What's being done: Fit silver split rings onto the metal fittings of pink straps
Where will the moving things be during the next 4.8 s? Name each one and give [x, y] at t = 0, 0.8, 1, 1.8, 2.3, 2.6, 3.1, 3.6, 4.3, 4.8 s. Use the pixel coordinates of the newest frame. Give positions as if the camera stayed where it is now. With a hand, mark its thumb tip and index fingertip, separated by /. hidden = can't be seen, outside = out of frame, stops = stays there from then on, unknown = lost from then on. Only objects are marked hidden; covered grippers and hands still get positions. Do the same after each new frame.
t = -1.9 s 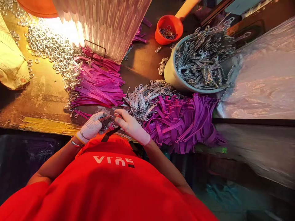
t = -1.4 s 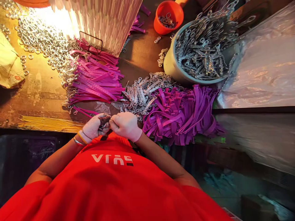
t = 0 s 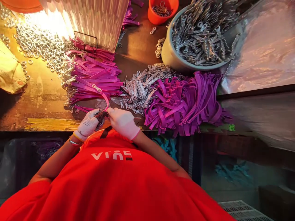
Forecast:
small dark metal pliers: [100, 116] [105, 123] [105, 126] [87, 114] [97, 120] [105, 122] [98, 122] [102, 128] [99, 120] [97, 114]
silver metal fitting with ring: [106, 111] [110, 119] [109, 122] hidden hidden hidden hidden hidden hidden hidden
pink strap: [102, 95] [104, 102] [106, 104] [98, 112] hidden hidden hidden hidden hidden hidden
silver metal fitting with ring: hidden hidden hidden hidden [127, 83] [109, 107] [107, 113] [110, 124] [114, 110] [106, 109]
pink strap: hidden hidden hidden hidden hidden hidden hidden hidden [92, 90] [92, 103]
left hand: [106, 113]/[103, 120] [109, 121]/[107, 127] [110, 124]/[106, 129] [92, 110]/[94, 109] [102, 117]/[108, 112] [111, 120]/[111, 122] [103, 117]/[104, 121] [109, 125]/[106, 129] [106, 97]/[107, 94] [102, 109]/[104, 112]
right hand: [110, 115]/[108, 113] [110, 123]/[110, 115] [109, 125]/[113, 122] [123, 95]/[125, 95] [128, 85]/[128, 84] [113, 109]/[109, 102] [105, 113]/[104, 112] [107, 128]/[112, 127] [114, 109]/[112, 111] [107, 109]/[103, 107]

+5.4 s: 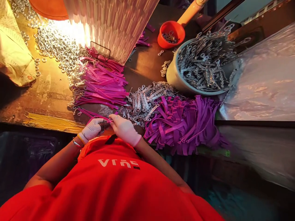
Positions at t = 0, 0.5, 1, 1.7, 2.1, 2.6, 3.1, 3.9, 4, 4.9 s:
small dark metal pliers: [104, 125] [110, 126] [87, 119] [100, 127] [104, 126] [99, 121] [105, 127] hidden hidden [103, 126]
silver metal fitting with ring: [110, 120] [114, 125] [124, 126] hidden hidden hidden hidden hidden hidden hidden
pink strap: [97, 117] [114, 116] [100, 117] hidden hidden hidden hidden hidden hidden hidden
silver metal fitting with ring: hidden hidden hidden [132, 91] [107, 120] [115, 118] [109, 125] [123, 121] [120, 121] [110, 124]
left hand: [111, 123]/[107, 129] [112, 126]/[111, 131] [91, 114]/[93, 115] [107, 122]/[108, 123] [111, 120]/[109, 126] [105, 117]/[107, 117] [108, 125]/[106, 130] unknown
right hand: [111, 123]/[109, 118] [111, 129]/[117, 126] [120, 116]/[124, 117] [134, 91]/[132, 91] [111, 125]/[105, 122] [116, 118]/[118, 116] [110, 127]/[111, 127] [125, 120]/[121, 119] [123, 121]/[119, 119] [109, 128]/[109, 121]

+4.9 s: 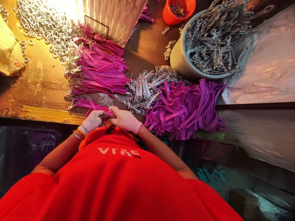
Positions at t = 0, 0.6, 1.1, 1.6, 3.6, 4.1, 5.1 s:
small dark metal pliers: [104, 117] [103, 117] [88, 107] [101, 108] [109, 106] [99, 113] [106, 114]
silver metal fitting with ring: [111, 114] [109, 117] [125, 113] hidden hidden hidden hidden
pink strap: [97, 107] [102, 111] [102, 107] hidden hidden hidden hidden
silver metal fitting with ring: hidden hidden hidden hidden [119, 105] [102, 110] [111, 113]
pink strap: hidden hidden hidden hidden hidden [88, 104] [95, 102]
left hand: [110, 116]/[108, 120] [104, 118]/[104, 121] [91, 101]/[94, 100] [106, 105]/[108, 101] [113, 103]/[111, 107] [104, 113]/[101, 116] [107, 114]/[106, 118]
right hand: [110, 118]/[109, 111] [108, 119]/[112, 117] [130, 92]/[131, 94] unknown

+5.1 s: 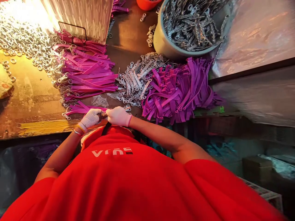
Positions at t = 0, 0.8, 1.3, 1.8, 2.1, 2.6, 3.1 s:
small dark metal pliers: [102, 115] [96, 114] [101, 113] [106, 111] [105, 110] [108, 112] hidden
silver metal fitting with ring: [106, 114] [120, 107] hidden hidden hidden hidden hidden
silver metal fitting with ring: hidden [134, 96] [123, 93] [105, 105] [108, 106] [111, 113] [118, 105]
left hand: [102, 116]/[103, 119] [102, 109]/[103, 108] [109, 107]/[110, 104] [111, 110]/[111, 102] [112, 110]/[108, 112] [113, 108]/[111, 113] [111, 87]/[109, 87]
right hand: [106, 117]/[109, 115] [136, 98]/[134, 97] [125, 94]/[121, 92] [110, 108]/[104, 105] [111, 109]/[107, 106] [113, 111]/[114, 117] [118, 106]/[115, 107]

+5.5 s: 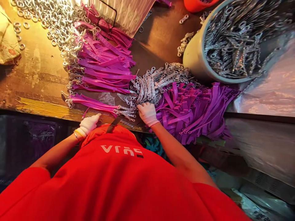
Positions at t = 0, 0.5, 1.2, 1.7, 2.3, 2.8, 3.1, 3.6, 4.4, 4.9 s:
small dark metal pliers: hidden hidden [108, 117] [112, 112] [115, 104] [128, 77] [115, 99] [111, 112] [101, 109] [102, 105]
silver metal fitting with ring: [138, 106] [134, 104] [113, 112] [117, 109] [120, 105] [128, 95] [120, 96] [114, 107] [121, 108] [127, 108]
pink strap: hidden hidden hidden hidden hidden [102, 78] [101, 85] [103, 94] [98, 93] [102, 103]
left hand: [97, 124]/[101, 118] [105, 118]/[102, 121] [115, 116]/[108, 119] [115, 113]/[111, 114] [121, 98]/[117, 103] [128, 78]/[130, 77] [123, 97]/[115, 104] [116, 116]/[111, 117] [105, 114]/[106, 115] unknown
right hand: [139, 109]/[138, 108] [135, 105]/[131, 102] [112, 116]/[112, 118] [115, 114]/[115, 115] [120, 106]/[120, 110] [131, 97]/[126, 93] [123, 102]/[120, 98] [118, 110]/[116, 106] [111, 115]/[115, 113] [149, 83]/[147, 83]

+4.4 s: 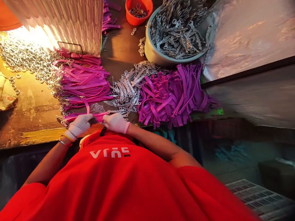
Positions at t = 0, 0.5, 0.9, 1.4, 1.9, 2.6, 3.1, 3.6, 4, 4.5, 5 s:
small dark metal pliers: [92, 121] [91, 117] [90, 113] [95, 115] [101, 120] [91, 104] [83, 91] [94, 113] [102, 121] [101, 122] [77, 117]
silver metal fitting with ring: [111, 115] [117, 113] hidden hidden hidden hidden hidden hidden hidden hidden hidden
pink strap: [88, 109] [94, 116] hidden hidden hidden hidden hidden hidden hidden hidden hidden
silver metal fitting with ring: hidden hidden [125, 83] [104, 108] [106, 115] [115, 100] [103, 95] [101, 108] [103, 113] [104, 118] [110, 115]
pink strap: hidden hidden hidden hidden hidden [86, 98] [86, 85] [85, 105] [93, 109] [93, 110] [91, 116]
right hand: [103, 123]/[107, 120] [125, 87]/[125, 88] [126, 84]/[125, 83] [106, 109]/[104, 105] [106, 117]/[106, 116] [114, 100]/[113, 105] [104, 96]/[99, 95] [104, 111]/[102, 109] [106, 115]/[105, 115] [104, 122]/[107, 118] [107, 117]/[112, 114]

